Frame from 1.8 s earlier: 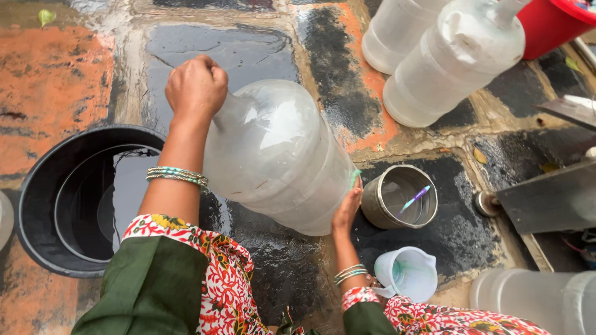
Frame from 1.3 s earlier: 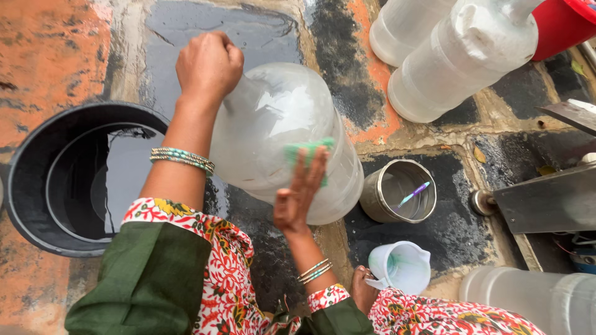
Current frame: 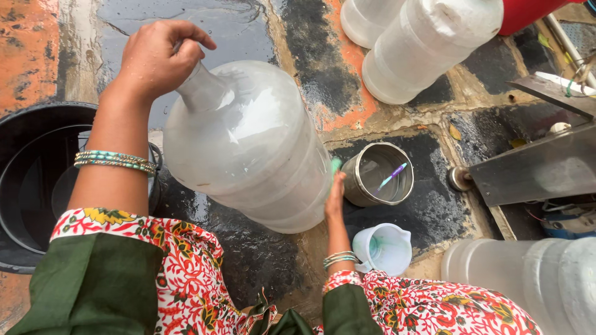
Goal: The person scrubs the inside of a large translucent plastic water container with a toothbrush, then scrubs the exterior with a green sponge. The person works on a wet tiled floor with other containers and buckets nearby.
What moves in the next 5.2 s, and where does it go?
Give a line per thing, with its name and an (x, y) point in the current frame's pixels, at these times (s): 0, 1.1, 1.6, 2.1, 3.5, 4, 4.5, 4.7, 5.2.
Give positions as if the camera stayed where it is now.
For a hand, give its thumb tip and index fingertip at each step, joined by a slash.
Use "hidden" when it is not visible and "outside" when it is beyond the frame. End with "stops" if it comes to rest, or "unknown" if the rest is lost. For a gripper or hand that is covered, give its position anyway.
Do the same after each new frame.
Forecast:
large translucent water container: (247, 144) (262, 142) (276, 133) (264, 130) (254, 136) (253, 126) (256, 127) (256, 131) (258, 133)
green sponge: (335, 167) (278, 76) (243, 142) (302, 137) (316, 128) (322, 176) (322, 202) (336, 198) (387, 147)
left hand: (188, 48)/(209, 45) (218, 42)/(214, 44) (227, 44)/(224, 46) (227, 48)/(228, 48) (212, 45)/(213, 43) (202, 34)/(200, 31) (201, 32)/(194, 30) (199, 40)/(183, 34) (210, 54)/(188, 42)
right hand: (344, 167)/(335, 154) (239, 98)/(255, 69) (178, 169)/(184, 124) (278, 181)/(295, 139) (340, 141)/(318, 105) (306, 183)/(329, 164) (364, 178)/(323, 168) (356, 164)/(327, 161) (379, 145)/(386, 141)

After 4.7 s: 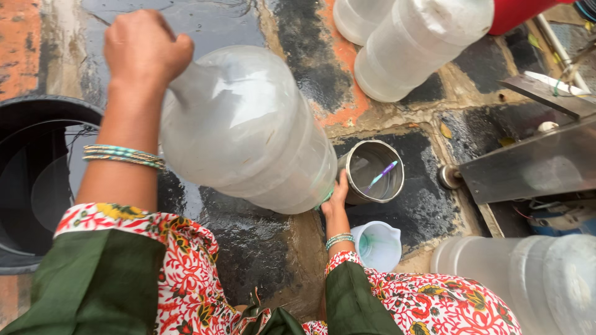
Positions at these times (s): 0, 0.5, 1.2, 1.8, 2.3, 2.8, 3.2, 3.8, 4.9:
green sponge: (328, 195) (379, 145) (366, 175) (386, 172) (389, 159) (327, 131) (319, 131) (343, 194) (323, 162)
left hand: (188, 35)/(172, 28) (200, 49)/(177, 37) (203, 44)/(177, 30) (221, 43)/(196, 30) (226, 42)/(200, 26) (221, 43)/(196, 28) (208, 46)/(185, 32) (208, 45)/(180, 27) (208, 48)/(185, 32)
right hand: (348, 162)/(319, 159) (371, 143)/(378, 139) (359, 152)/(360, 155) (396, 150)/(388, 152) (412, 139)/(394, 150) (337, 135)/(330, 123) (318, 145)/(320, 117) (345, 180)/(344, 173) (326, 176)/(342, 143)

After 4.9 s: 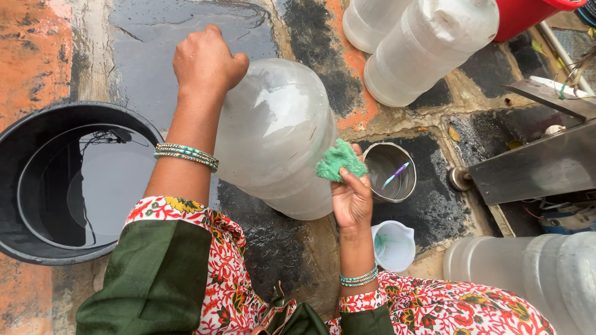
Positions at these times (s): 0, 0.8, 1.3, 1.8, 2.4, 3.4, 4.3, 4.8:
large translucent water container: (274, 137) (276, 136) (277, 132) (272, 135) (277, 135) (275, 134) (283, 135) (287, 138)
green sponge: (340, 162) (335, 180) (288, 135) (350, 178) (338, 202) (323, 162) (288, 165) (312, 107)
left hand: (236, 57)/(214, 42) (237, 60)/(213, 43) (233, 53)/(209, 39) (230, 56)/(209, 44) (229, 64)/(198, 68) (244, 63)/(222, 43) (263, 65)/(253, 46) (266, 64)/(256, 54)
right hand: (344, 175)/(358, 144) (334, 178)/(347, 157) (273, 145)/(279, 115) (354, 165)/(349, 158) (346, 181)/(336, 172) (318, 172)/(333, 144) (271, 178)/(271, 154) (299, 123)/(300, 95)

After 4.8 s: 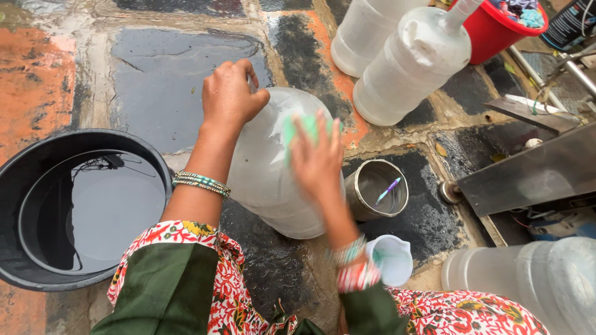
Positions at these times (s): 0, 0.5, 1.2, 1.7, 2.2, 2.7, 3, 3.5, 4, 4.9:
large translucent water container: (281, 160) (295, 161) (311, 160) (300, 148) (298, 159) (283, 151) (277, 159) (264, 157) (265, 156) (260, 150)
green sponge: (304, 131) (319, 138) (326, 179) (236, 153) (352, 151) (301, 185) (339, 167) (328, 171) (325, 183) (331, 169)
left hand: (260, 93)/(251, 85) (295, 114)/(277, 95) (334, 147)/(337, 134) (325, 124)/(316, 114) (295, 131)/(292, 116) (274, 110)/(262, 98) (258, 118)/(251, 105) (235, 104)/(226, 101) (237, 109)/(231, 102) (232, 96)/(227, 91)
right hand: (292, 146)/(292, 120) (306, 148)/(312, 122) (295, 191)/(320, 167) (230, 197)/(239, 166) (370, 174)/(356, 150) (279, 224)/(294, 177) (349, 177)/(347, 165) (337, 188)/(328, 160) (324, 195)/(334, 171) (326, 176)/(322, 168)

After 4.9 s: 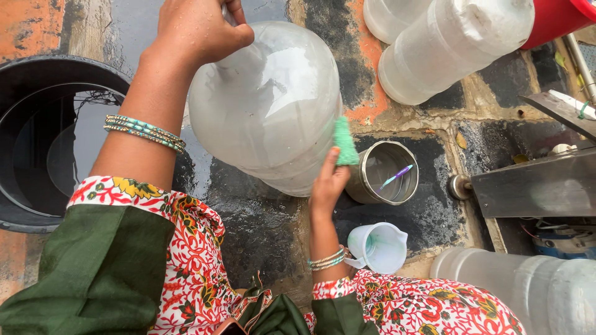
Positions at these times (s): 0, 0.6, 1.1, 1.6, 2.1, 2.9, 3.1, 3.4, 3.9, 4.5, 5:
large translucent water container: (267, 107) (269, 109) (273, 110) (272, 107) (273, 107) (277, 111) (273, 108) (274, 108) (280, 111) stops
green sponge: (344, 141) (320, 165) (382, 167) (379, 168) (392, 168) (387, 164) (371, 172) (400, 173) (410, 179) (379, 166) (383, 144)
left hand: (242, 35)/(236, 27) (245, 40)/(240, 32) (250, 40)/(246, 32) (254, 38)/(250, 28) (258, 40)/(253, 31) (264, 42)/(258, 35) (258, 39)/(251, 31) (258, 39)/(253, 30) (269, 41)/(266, 34) stops
right hand: (336, 148)/(333, 139) (308, 158)/(317, 156) (397, 157)/(388, 153) (375, 168)/(381, 164) (402, 154)/(396, 153) (383, 171)/(390, 160) (364, 175)/(369, 168) (403, 152)/(399, 153) (422, 157)/(415, 156) (395, 142)/(382, 156) (407, 123)/(395, 120)

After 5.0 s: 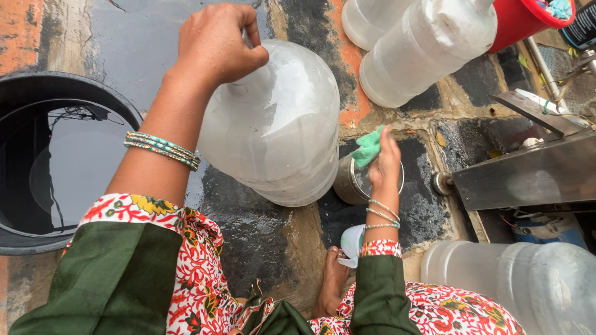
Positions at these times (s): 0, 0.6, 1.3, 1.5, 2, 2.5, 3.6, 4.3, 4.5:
large translucent water container: (270, 121) (266, 121) (261, 117) (261, 116) (257, 119) (255, 124) (265, 123) (269, 123) (275, 121)
green sponge: (368, 147) (323, 122) (308, 138) (329, 152) (330, 148) (331, 144) (282, 162) (275, 135) (253, 152)
left hand: (256, 54)/(250, 48) (251, 52)/(244, 45) (239, 46)/(228, 39) (238, 47)/(229, 40) (219, 39)/(211, 33) (215, 45)/(198, 39) (229, 39)/(208, 25) (232, 36)/(216, 23) (244, 35)/(225, 19)
right hand: (389, 126)/(378, 124) (334, 141)/(332, 120) (314, 165)/(315, 131) (316, 171)/(331, 145) (349, 181)/(307, 169) (349, 162)/(335, 139) (262, 201)/(285, 147) (250, 164)/(255, 125) (230, 174)/(228, 142)

